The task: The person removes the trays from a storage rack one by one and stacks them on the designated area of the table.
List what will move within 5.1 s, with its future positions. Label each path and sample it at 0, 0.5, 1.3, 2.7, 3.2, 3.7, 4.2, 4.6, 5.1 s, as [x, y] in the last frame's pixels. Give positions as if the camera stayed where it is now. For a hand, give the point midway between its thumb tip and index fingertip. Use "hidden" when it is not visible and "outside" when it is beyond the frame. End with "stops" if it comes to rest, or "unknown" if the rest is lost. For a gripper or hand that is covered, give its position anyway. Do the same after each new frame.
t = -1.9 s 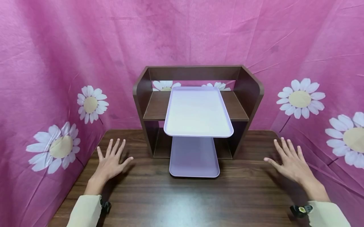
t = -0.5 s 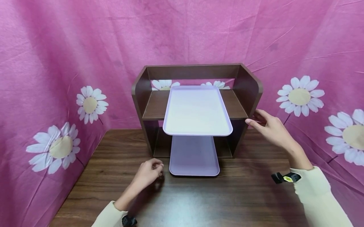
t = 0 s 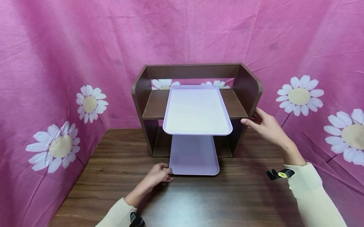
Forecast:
lavender plastic tray: [193, 150] [192, 149] [186, 147] [184, 145] [186, 147] [186, 148] [188, 152] [191, 156] [194, 161]
left hand: [173, 171] [178, 173] [174, 164] [171, 160] [169, 156] [162, 152] [159, 152] stops

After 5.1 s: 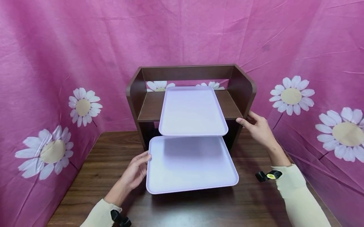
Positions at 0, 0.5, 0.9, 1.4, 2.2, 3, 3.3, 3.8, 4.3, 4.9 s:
lavender plastic tray: [191, 162] [191, 169] [194, 180] [195, 188] stops
left hand: [155, 155] [156, 160] [159, 168] [163, 175] [165, 179] [164, 183] [162, 183] [161, 182] [159, 178] [167, 161]

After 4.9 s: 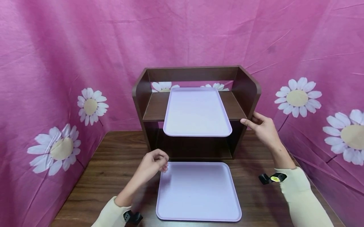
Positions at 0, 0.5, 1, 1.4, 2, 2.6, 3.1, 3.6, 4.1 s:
pale lavender plastic tray: [196, 111] [196, 111] [196, 111] [196, 111] [191, 111] [189, 110] [188, 109] [189, 113] [189, 116]
left hand: [170, 161] [183, 145] [193, 134] [195, 129] [187, 126] [184, 125] [178, 125] [171, 127] [162, 126]

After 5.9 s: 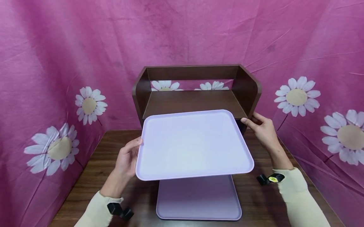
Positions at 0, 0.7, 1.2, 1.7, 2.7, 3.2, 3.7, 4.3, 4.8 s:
pale lavender plastic tray: [192, 144] [195, 158] [195, 168] [197, 173] [198, 187] stops
left hand: [145, 142] [150, 155] [155, 162] [161, 169] [166, 179] [167, 181] [167, 183] [163, 185] [164, 186]

